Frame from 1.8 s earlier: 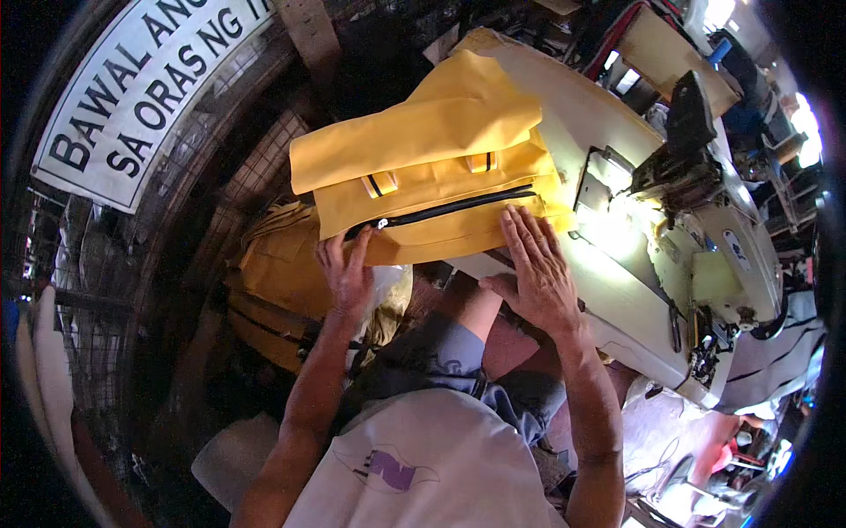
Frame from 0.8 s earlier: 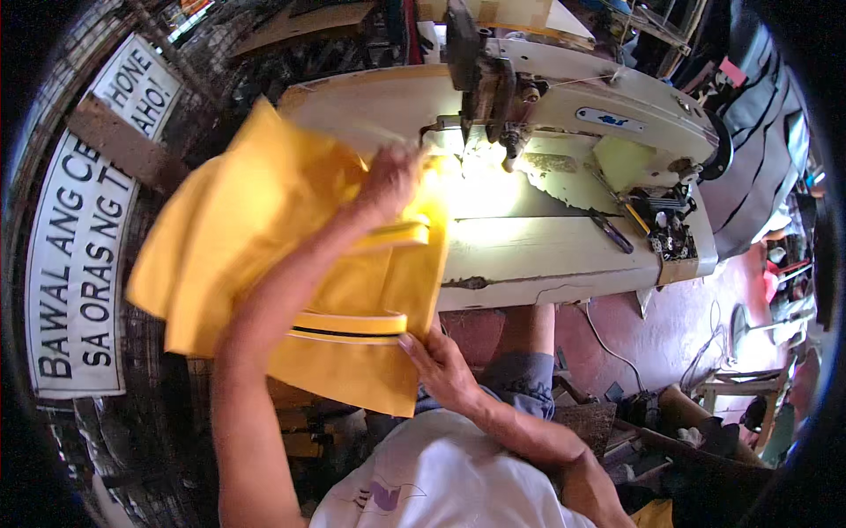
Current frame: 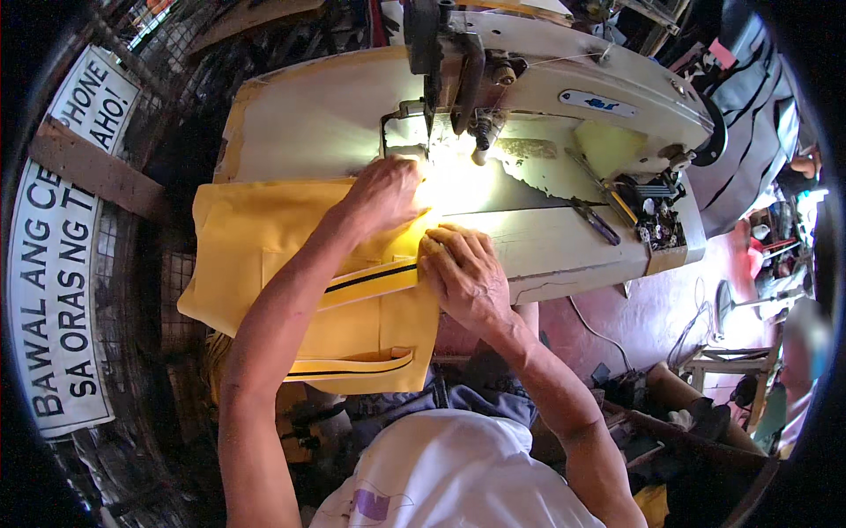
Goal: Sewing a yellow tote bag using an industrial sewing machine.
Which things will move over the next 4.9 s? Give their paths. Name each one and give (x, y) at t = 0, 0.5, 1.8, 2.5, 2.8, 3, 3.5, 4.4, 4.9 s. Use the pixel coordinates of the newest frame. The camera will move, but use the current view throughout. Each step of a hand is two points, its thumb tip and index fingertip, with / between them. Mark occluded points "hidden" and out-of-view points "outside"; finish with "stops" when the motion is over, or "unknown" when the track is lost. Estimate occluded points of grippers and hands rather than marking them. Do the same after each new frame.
yellow tote bag: (324, 284) hidden (329, 274) (340, 252) (342, 250) (340, 251) (339, 248) (338, 238) (339, 228)
left hand: (426, 199)/(416, 178) (344, 95)/(333, 92) (416, 208)/(421, 193) (417, 181)/(423, 165) (415, 180)/(421, 162) (414, 196)/(422, 176) (411, 196)/(422, 174) (425, 230)/(425, 185) (414, 199)/(417, 161)

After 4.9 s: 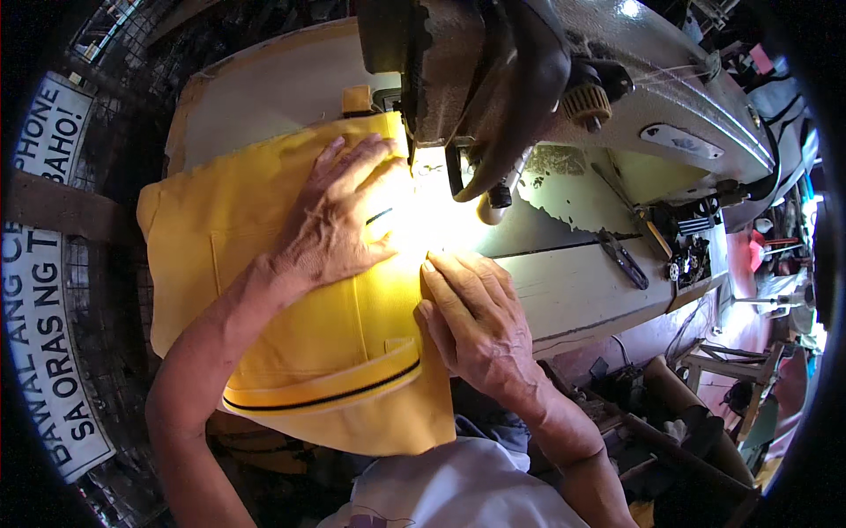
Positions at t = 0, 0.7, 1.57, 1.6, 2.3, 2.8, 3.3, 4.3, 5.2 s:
yellow tote bag: (297, 284) (299, 282) (298, 254) (297, 256) (298, 221) (295, 203) (294, 191) (284, 128) (272, 125)
left hand: (395, 231)/(399, 178) (418, 280)/(404, 217) (433, 331)/(412, 255) (441, 339)/(418, 261) (426, 298)/(411, 238) (426, 287)/(416, 232) (417, 282)/(412, 233) (397, 189)/(400, 158) (400, 135)/(415, 104)
right hand: (431, 308)/(433, 270) (438, 249)/(434, 206) (447, 249)/(440, 212) (446, 249)/(439, 213) (447, 249)/(438, 210) (447, 248)/(438, 209) (442, 249)/(437, 209) (754, 223)/(753, 190) (779, 186)/(781, 169)

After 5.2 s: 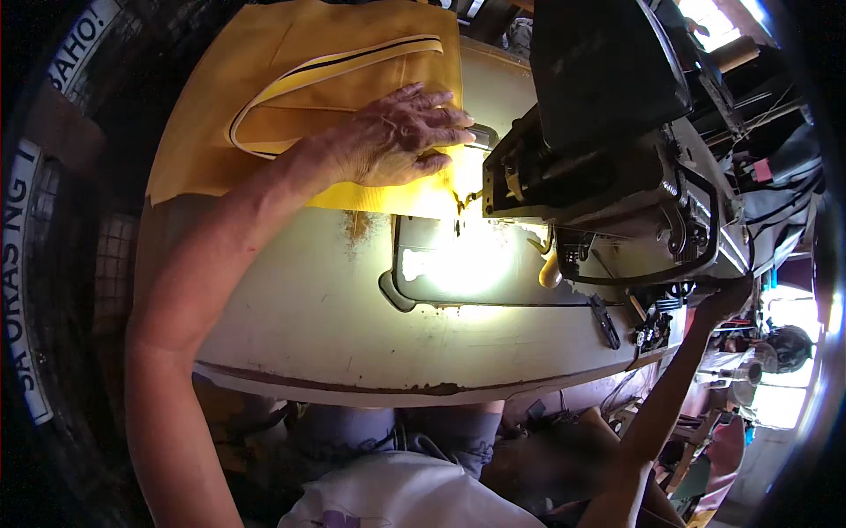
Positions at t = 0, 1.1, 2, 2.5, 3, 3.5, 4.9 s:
yellow tote bag: (317, 108) (220, 241) (221, 249) (314, 296) (332, 320) (332, 324) (337, 328)
dark thread snips: (604, 322) (581, 306) (416, 272) (554, 343) (513, 349) (322, 206) (295, 225)
left hand: (446, 165)/(466, 139) (297, 201)/(285, 176) (294, 213)/(274, 186) (499, 331)/(493, 319) (307, 173)/(306, 162) (302, 139)/(297, 144) (306, 203)/(289, 190)
right hand: (745, 280)/(750, 266) (586, 316)/(586, 295) (438, 276)/(437, 266) (540, 328)/(552, 305) (503, 329)/(522, 304) (328, 198)/(347, 183) (321, 208)/(343, 190)

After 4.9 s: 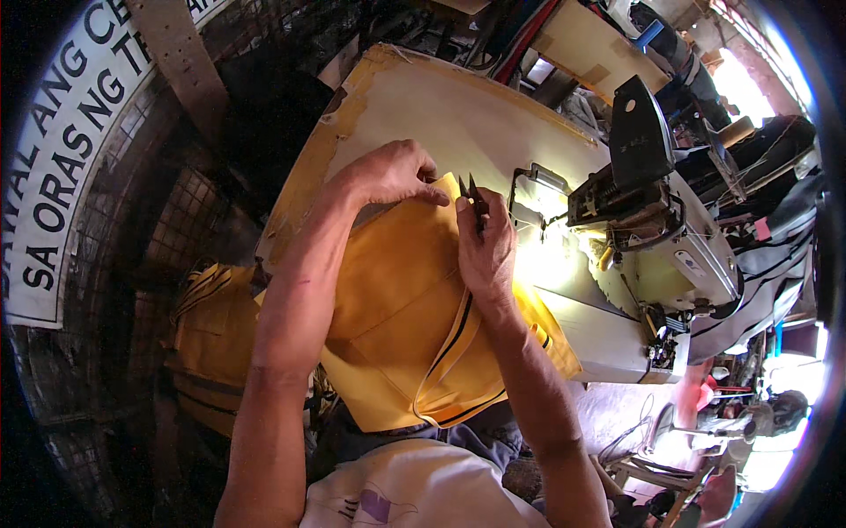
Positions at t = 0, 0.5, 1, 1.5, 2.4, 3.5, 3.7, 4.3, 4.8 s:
yellow tote bag: (423, 310) (423, 312) (419, 313) (439, 305) (425, 312) (264, 215) (329, 284) (348, 325) (334, 308)
dark thread snips: (473, 201) (463, 202) (454, 185) (622, 312) (627, 330) stops
left hand: (440, 200)/(421, 188) (434, 160)/(431, 161) (442, 152)/(439, 154) (408, 101)/(405, 79) (404, 200)/(393, 196) (182, 320)/(212, 250) outside (182, 161)/(289, 99) (190, 116)/(243, 65)
right hand: (461, 203)/(477, 196) (454, 203)/(466, 196) (448, 184)/(459, 189) (619, 316)/(632, 308) (534, 348)/(548, 334) (392, 508)/(378, 498) outside/(404, 506) (466, 309)/(467, 254) (493, 243)/(490, 212)

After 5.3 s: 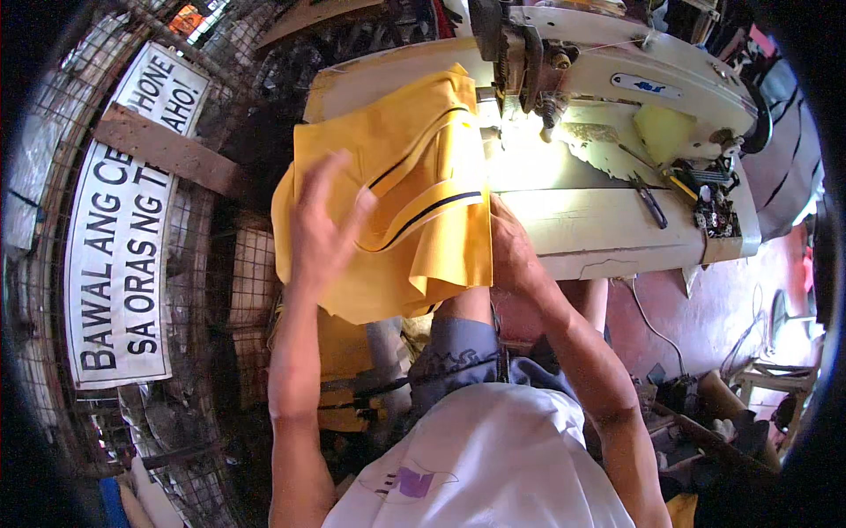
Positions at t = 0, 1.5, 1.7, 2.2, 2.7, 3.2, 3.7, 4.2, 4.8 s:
yellow tote bag: (390, 198) (352, 205) (304, 220) (196, 200) (284, 287) (325, 251) (341, 233) (391, 235) (369, 230)
left hand: (368, 201)/(341, 156) (233, 184)/(249, 176) (118, 199)/(132, 186) unknown
right hand: (455, 246)/(449, 209) (457, 219)/(451, 200) (461, 205)/(443, 183) (339, 33)/(308, 16) (469, 224)/(454, 211) (430, 268)/(445, 233) (483, 240)/(476, 226) (516, 249)/(514, 222) (463, 216)/(453, 186)

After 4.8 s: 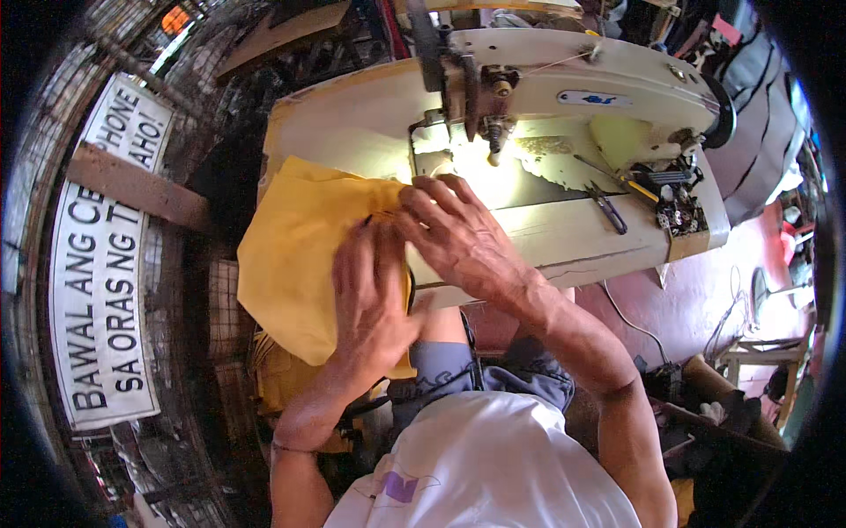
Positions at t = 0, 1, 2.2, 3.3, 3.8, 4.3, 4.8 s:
yellow tote bag: (330, 264) (93, 357) (398, 287) (401, 254) (406, 257) (406, 259) (380, 271)
right hand: (417, 246)/(405, 218) (271, 471)/(257, 456) (456, 276)/(465, 221) (476, 273)/(474, 237) (473, 273)/(474, 237) (474, 266)/(470, 241) (474, 268)/(470, 249)

